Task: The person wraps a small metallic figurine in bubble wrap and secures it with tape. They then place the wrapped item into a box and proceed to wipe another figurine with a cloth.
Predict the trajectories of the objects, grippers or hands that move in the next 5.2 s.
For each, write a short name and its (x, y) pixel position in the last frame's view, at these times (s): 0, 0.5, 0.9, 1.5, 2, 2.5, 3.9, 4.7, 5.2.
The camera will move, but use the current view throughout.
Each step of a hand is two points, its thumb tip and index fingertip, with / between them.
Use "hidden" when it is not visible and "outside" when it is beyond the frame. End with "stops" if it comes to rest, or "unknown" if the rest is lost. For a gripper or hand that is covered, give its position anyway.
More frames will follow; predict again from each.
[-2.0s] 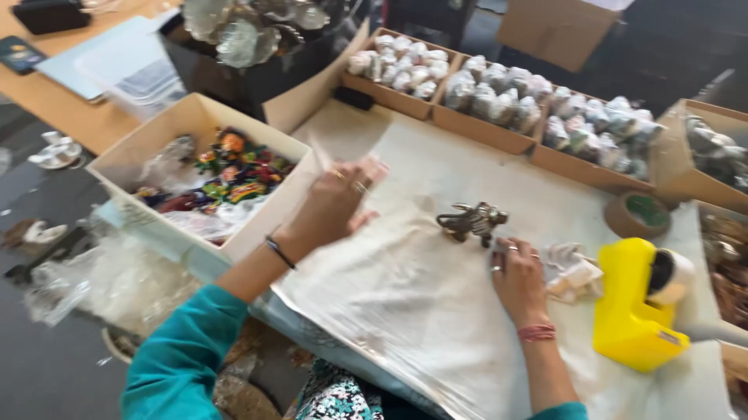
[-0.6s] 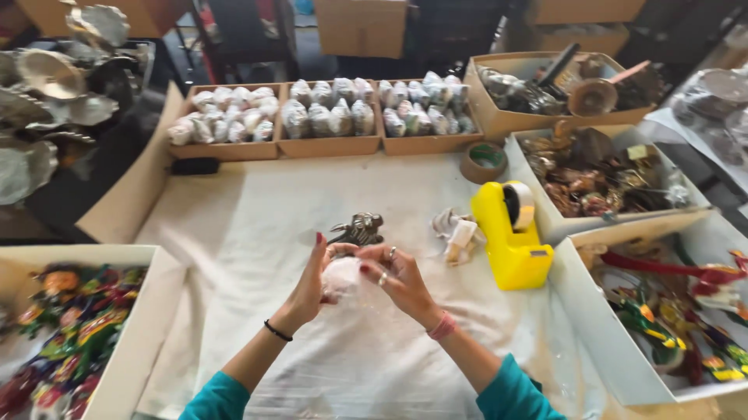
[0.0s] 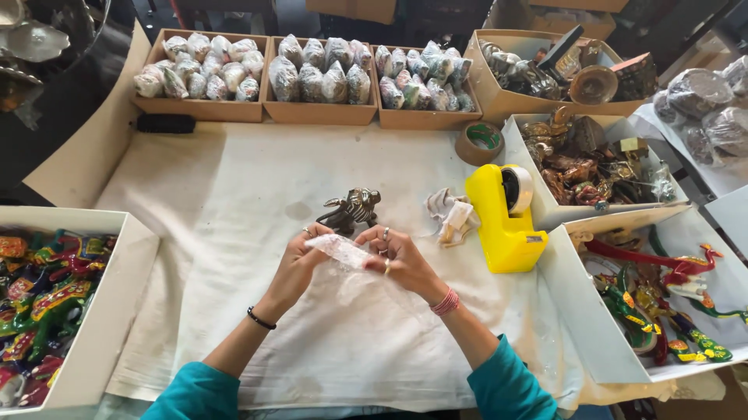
small bubble wrap piece: (346, 254) (335, 252) (365, 257) (357, 232) (347, 230) (356, 227) (353, 225) (356, 263) (368, 264)
left hand: (331, 247)/(337, 239) (304, 222)/(307, 244) (337, 257)/(342, 249) (306, 234)/(309, 231) (263, 206)/(281, 209) (307, 236)/(312, 227) (302, 224)/(309, 227) (321, 258)/(304, 240) (330, 254)/(330, 244)
right hand: (368, 243)/(361, 245) (369, 242)/(361, 244) (368, 243)/(366, 249) (398, 223)/(391, 221) (407, 219)/(398, 218) (415, 211)/(405, 214) (418, 202)/(405, 206) (409, 243)/(409, 246) (405, 238)/(411, 245)

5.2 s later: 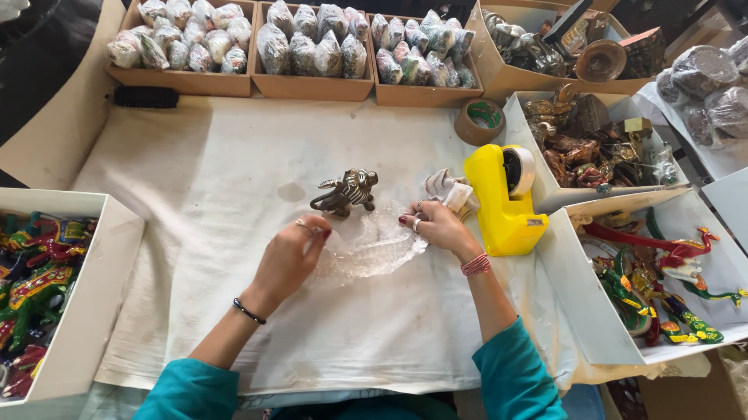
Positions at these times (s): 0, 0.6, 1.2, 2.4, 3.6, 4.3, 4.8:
small bubble wrap piece: (365, 246) (355, 203) (344, 177) (345, 199) (358, 205) (338, 274) (100, 242)
left hand: (325, 235)/(325, 224) (295, 187)/(291, 192) (305, 133)/(297, 137) (350, 186)/(359, 178) (299, 182)/(314, 167) (352, 299)/(332, 237) (88, 259)/(85, 240)
right hand: (401, 219)/(408, 226) (414, 169)/(406, 174) (411, 183)/(408, 186) (363, 212)/(379, 205) (436, 195)/(438, 169) (335, 240)/(342, 222) (304, 294)/(302, 258)

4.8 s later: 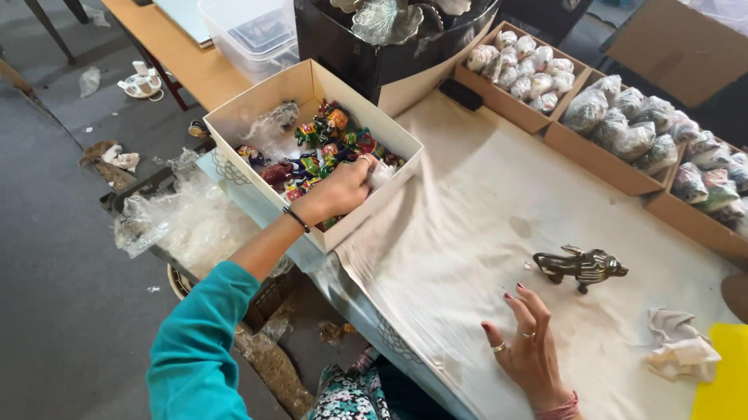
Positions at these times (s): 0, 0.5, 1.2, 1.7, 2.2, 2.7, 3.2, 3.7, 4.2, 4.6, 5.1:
small bubble wrap piece: (381, 175) (366, 182) stops
large bubble wrap sheet: hidden hidden hidden hidden hidden hidden hidden hidden (227, 263) (268, 274) (284, 264)
left hand: (368, 180)/(373, 168) (270, 148)/(284, 132) (195, 244)/(202, 245) (125, 262)/(146, 242) (180, 237)/(161, 233) (261, 272)/(256, 273) (265, 234)/(249, 223) (254, 238)/(230, 228) (241, 258)/(233, 255) (293, 290)/(259, 267) (261, 280)/(233, 255)
right hand: (482, 322)/(511, 296) (505, 313)/(533, 287) (511, 314)/(537, 288) (511, 315)/(539, 288) (504, 317)/(531, 289) (503, 316)/(532, 286) (504, 316)/(528, 286) (360, 316)/(348, 314) (317, 307)/(301, 275) (299, 277)/(283, 260) (337, 282)/(325, 275)

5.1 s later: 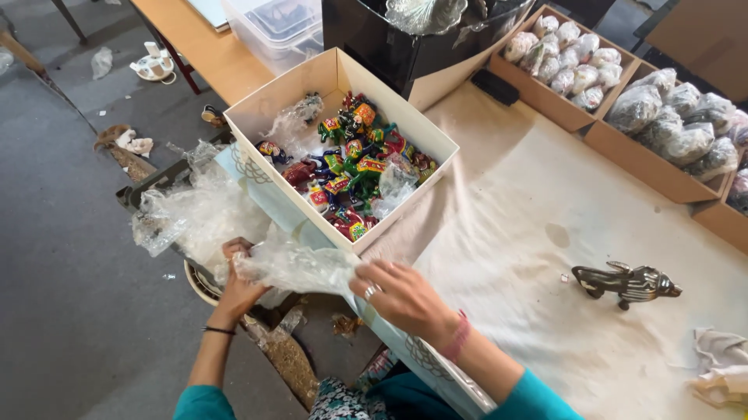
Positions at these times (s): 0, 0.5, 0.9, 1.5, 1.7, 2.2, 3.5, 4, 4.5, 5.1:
large bubble wrap sheet: (306, 266) (428, 307) (454, 318) (516, 340) (534, 314) (582, 351) (629, 331) (698, 386) (643, 379) (634, 393)
crumpled bundle of clear plastic wrap: (259, 266) (341, 346) (367, 364) (368, 325) (391, 266) (546, 364) (365, 205) (250, 178) (142, 152) (218, 232)
left hand: (280, 278)/(251, 252) (275, 268)/(258, 234) (291, 276)/(265, 270) (358, 283)/(374, 263) (399, 241)/(409, 230) (506, 296)/(507, 288) (330, 173)/(324, 144) unknown
right hand: (366, 292)/(354, 284) (488, 308)/(477, 304) (522, 312)/(514, 310) (596, 388)/(603, 378) (632, 398)/(633, 387) (575, 396)/(615, 375) outside outside outside outside

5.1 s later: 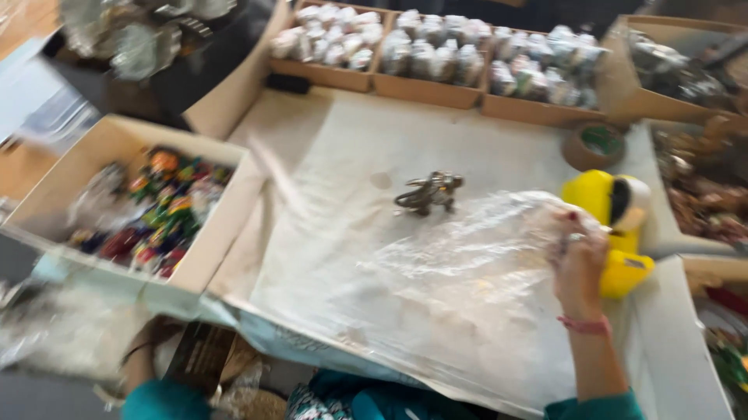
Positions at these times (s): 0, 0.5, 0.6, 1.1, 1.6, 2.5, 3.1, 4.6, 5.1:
large bubble wrap sheet: (485, 262) (478, 278) (479, 289) (442, 293) (426, 295) (434, 293) (428, 290) (421, 288) (421, 288)
right hand: (571, 220)/(562, 218) (562, 230)/(546, 225) (569, 235)/(549, 229) (520, 245)/(509, 245) (490, 245)/(507, 231) (538, 224)/(527, 225) (501, 248)/(514, 221) (445, 270)/(462, 219) (448, 286)/(452, 239)

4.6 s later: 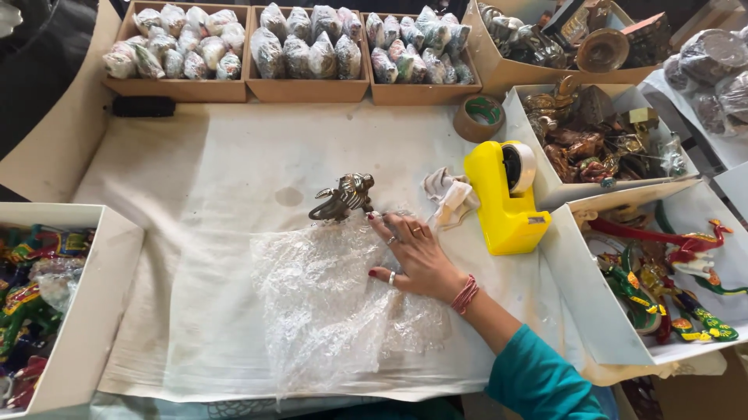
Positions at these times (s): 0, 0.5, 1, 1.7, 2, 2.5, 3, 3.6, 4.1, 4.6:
large bubble wrap sheet: (345, 301) (345, 301) (358, 311) (362, 317) (358, 318) (357, 321) (355, 323) (357, 321) (360, 325) (362, 337)
right hand: (372, 273)/(375, 218) (379, 289)/(371, 240) (378, 293)/(372, 245) (378, 295)/(370, 249) (380, 298)/(375, 254) (380, 299)/(375, 253) (379, 299)/(373, 253) (380, 299)/(374, 255) (389, 278)/(392, 260) (398, 261)/(396, 256)

